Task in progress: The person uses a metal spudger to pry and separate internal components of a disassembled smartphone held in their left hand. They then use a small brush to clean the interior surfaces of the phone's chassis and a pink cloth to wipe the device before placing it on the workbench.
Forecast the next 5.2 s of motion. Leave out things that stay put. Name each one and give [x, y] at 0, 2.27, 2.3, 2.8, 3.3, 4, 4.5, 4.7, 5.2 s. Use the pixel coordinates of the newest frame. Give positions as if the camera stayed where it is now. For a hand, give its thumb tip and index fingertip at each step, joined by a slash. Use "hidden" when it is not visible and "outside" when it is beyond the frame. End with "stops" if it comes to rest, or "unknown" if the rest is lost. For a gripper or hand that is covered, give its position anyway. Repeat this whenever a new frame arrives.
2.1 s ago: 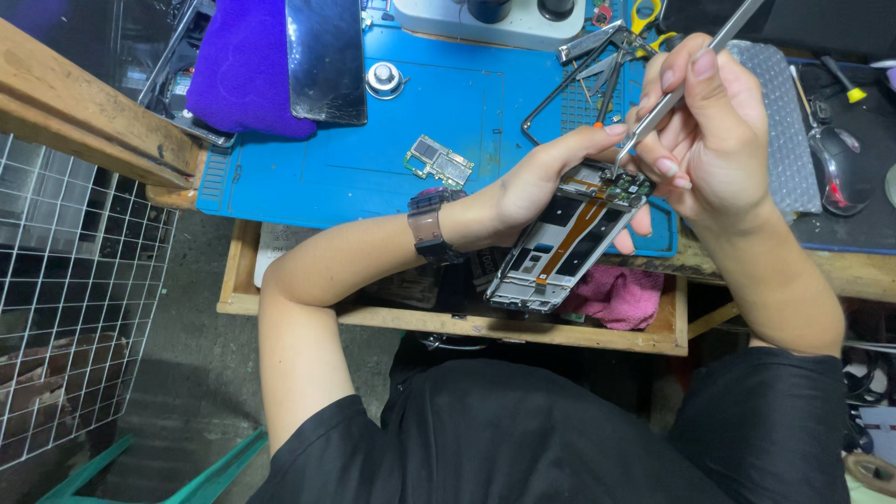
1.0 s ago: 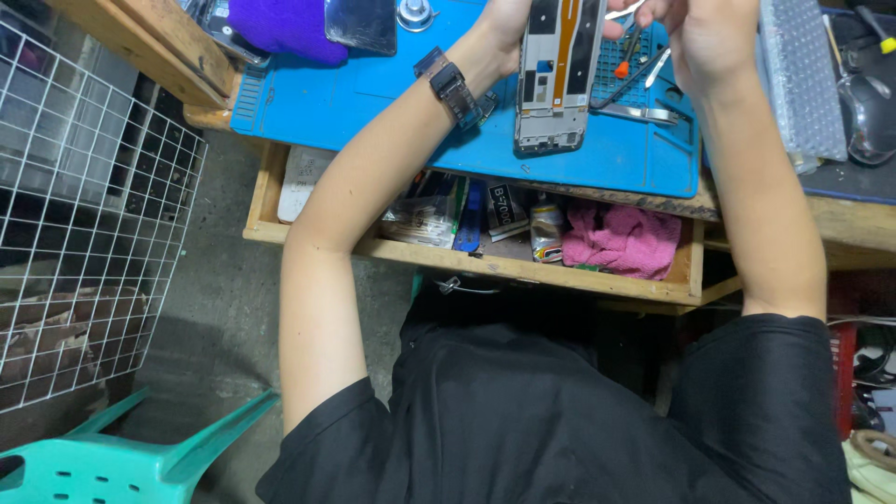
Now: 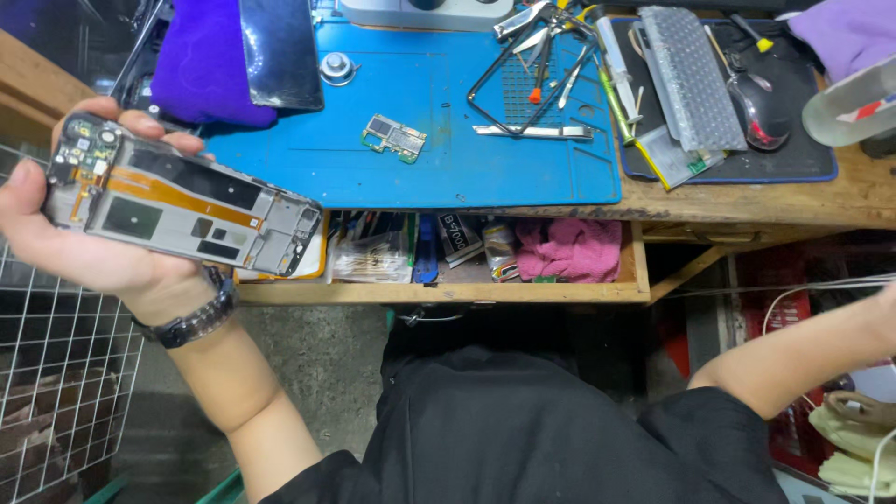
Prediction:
disassembled smartphone chassis: [179, 199] [397, 153] [400, 155] [433, 172] [484, 154] [490, 167] [489, 178] stops
curved metal tweezers: hidden hidden hidden outside [547, 185] [548, 207] stops
left hand: [27, 172]/[115, 129] [368, 74]/[439, 79] [374, 76]/[444, 81] [413, 73]/[490, 100] [449, 33]/[534, 68] [467, 56]/[531, 89] [483, 68]/[531, 101] stops

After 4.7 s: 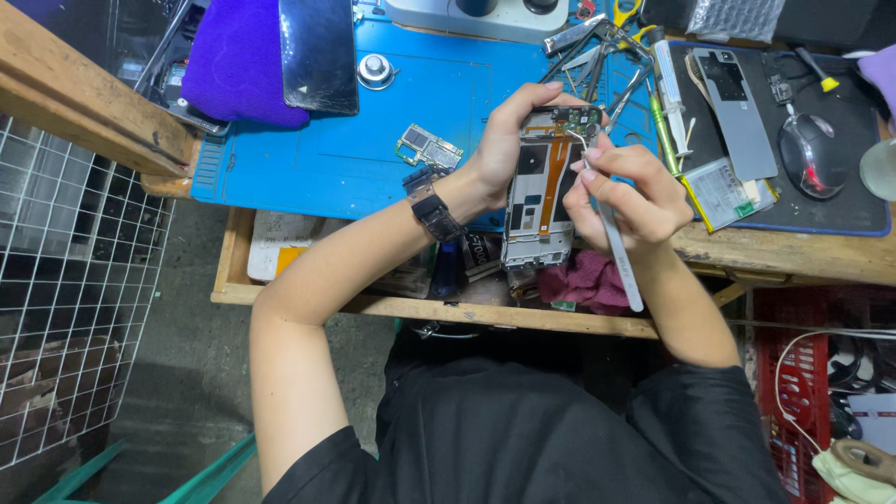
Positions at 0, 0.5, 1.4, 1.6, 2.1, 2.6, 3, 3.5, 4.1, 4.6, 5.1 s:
disassembled smartphone chassis: [546, 186] [545, 185] [545, 182] [544, 181] [544, 179] [546, 176] [546, 172] [541, 167] [546, 168] stops
curved metal tweezers: [610, 227] [608, 224] [614, 217] [610, 216] [600, 213] [602, 210] [588, 203] [570, 203] [597, 204] [614, 201] [611, 197]
left hand: [554, 84]/[597, 119] [555, 79]/[598, 114] [557, 79]/[597, 117] [555, 80]/[594, 119] [551, 78]/[596, 113] [549, 72]/[597, 115] [546, 68]/[598, 101] [548, 70]/[601, 98] [562, 73]/[604, 105] [556, 70]/[606, 94] [554, 73]/[605, 97]
right hand: [575, 176]/[588, 174] [573, 177]/[587, 175] [581, 166]/[594, 167] [579, 164]/[593, 168] [573, 163]/[584, 165] [580, 159]/[589, 158] [573, 156]/[579, 155] [564, 163]/[566, 160] [571, 159]/[578, 158] [593, 144]/[604, 146] [589, 143]/[597, 140]

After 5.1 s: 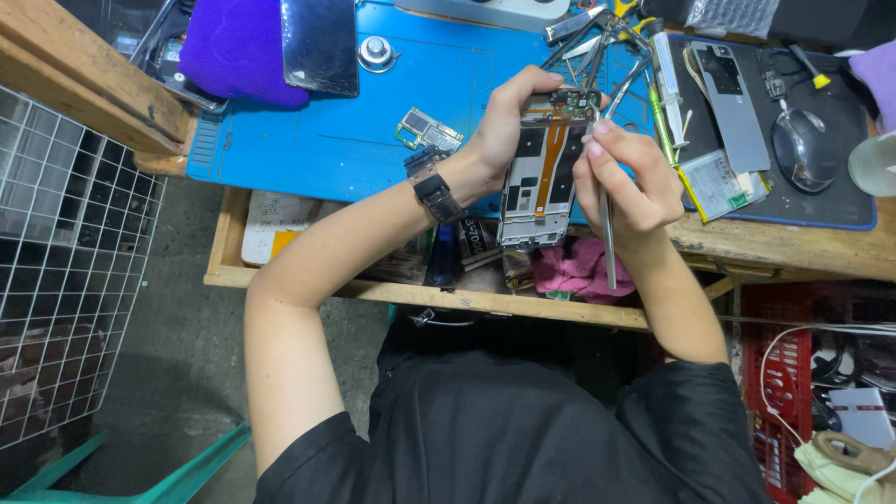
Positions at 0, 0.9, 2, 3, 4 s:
curved metal tweezers: [603, 202] [610, 193] [616, 197] [597, 218] [672, 196]
left hand: [552, 74]/[601, 101] [552, 69]/[596, 98] [562, 73]/[601, 99] [572, 85]/[604, 109] [558, 69]/[614, 100]
right hand: [584, 146]/[592, 143] [591, 138]/[597, 135] [588, 142]/[593, 146] [562, 169]/[567, 169] [655, 159]/[642, 153]

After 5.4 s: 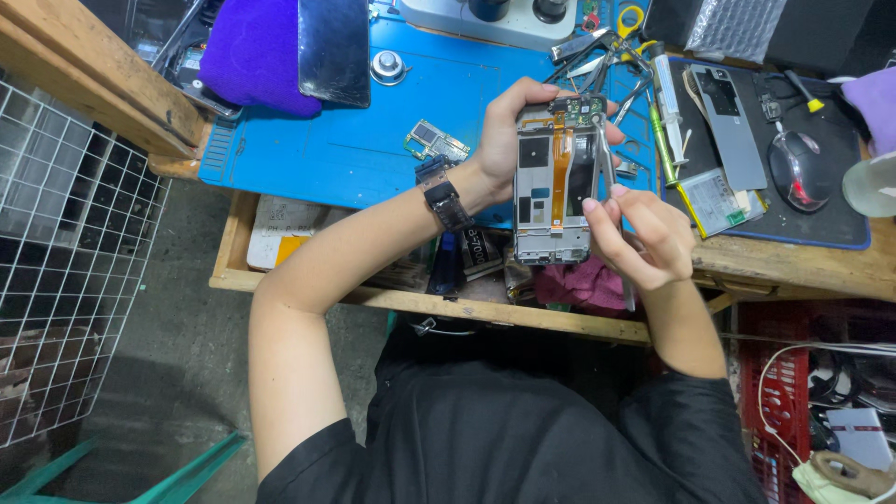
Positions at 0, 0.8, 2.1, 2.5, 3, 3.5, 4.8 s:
curved metal tweezers: [613, 210] [609, 213] [636, 205] [601, 213] [598, 219] [596, 216] [572, 236]
right hand: [615, 194]/[588, 204] [609, 197]/[585, 203] [632, 174]/[625, 157] [588, 189]/[588, 176] [578, 197]/[582, 184] [580, 195]/[583, 180] [557, 217]/[550, 205]

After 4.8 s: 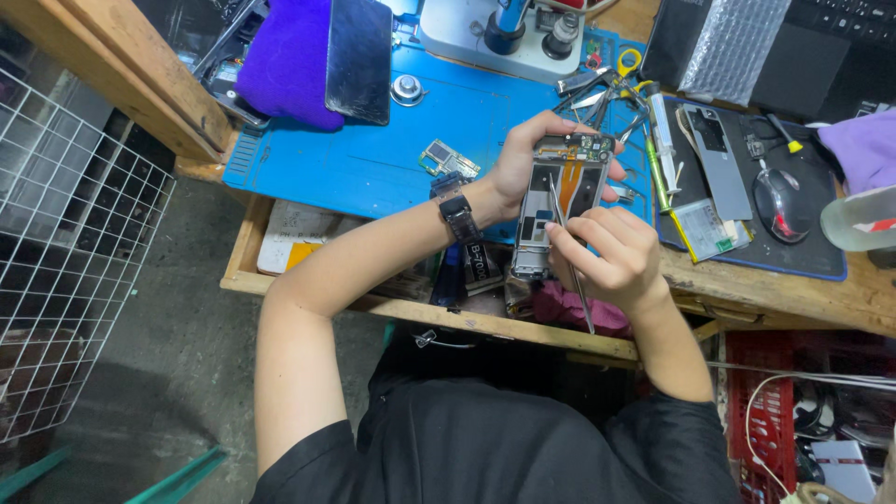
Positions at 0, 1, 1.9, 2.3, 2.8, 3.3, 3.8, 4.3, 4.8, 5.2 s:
curved metal tweezers: [571, 255] [567, 250] [571, 255] [619, 249] [607, 236] stops
left hand: [568, 118]/[623, 148] [565, 114]/[617, 142] [557, 112]/[610, 137] stops
right hand: [557, 237]/[552, 225] [553, 235]/[546, 223] [556, 235]/[551, 220] [601, 214]/[607, 205] [593, 209]/[595, 193] [588, 215]/[592, 197] [585, 215]/[590, 196] [580, 214]/[583, 197] [581, 215]/[585, 197] [589, 213]/[592, 198]

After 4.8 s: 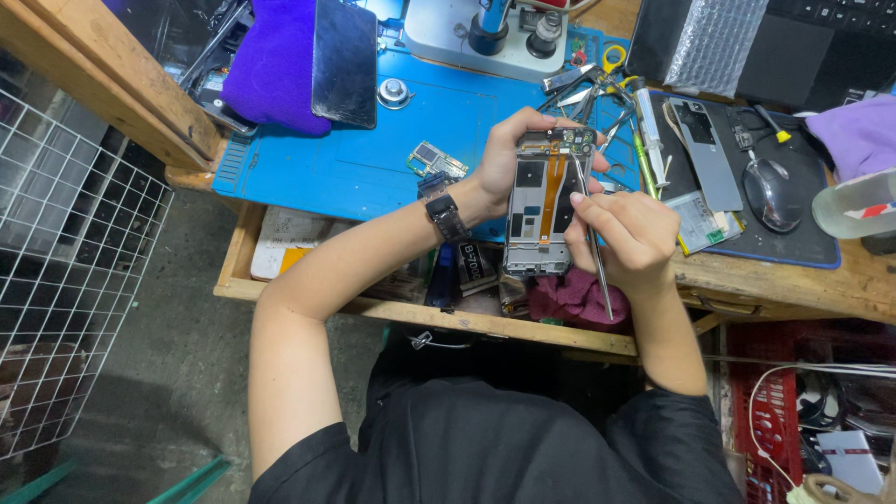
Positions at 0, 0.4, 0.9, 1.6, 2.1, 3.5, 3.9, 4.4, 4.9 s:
curved metal tweezers: [592, 238] [597, 237] [643, 226] [649, 218] [646, 216] [658, 187] [620, 226] [592, 249] [579, 236]
right hand: [575, 213]/[577, 196] [582, 211]/[584, 197] [617, 191]/[612, 184] [621, 183]/[616, 175] [620, 182]/[613, 176] [636, 165]/[623, 162] [607, 187]/[613, 176] [573, 223]/[583, 213] [569, 207]/[572, 201]

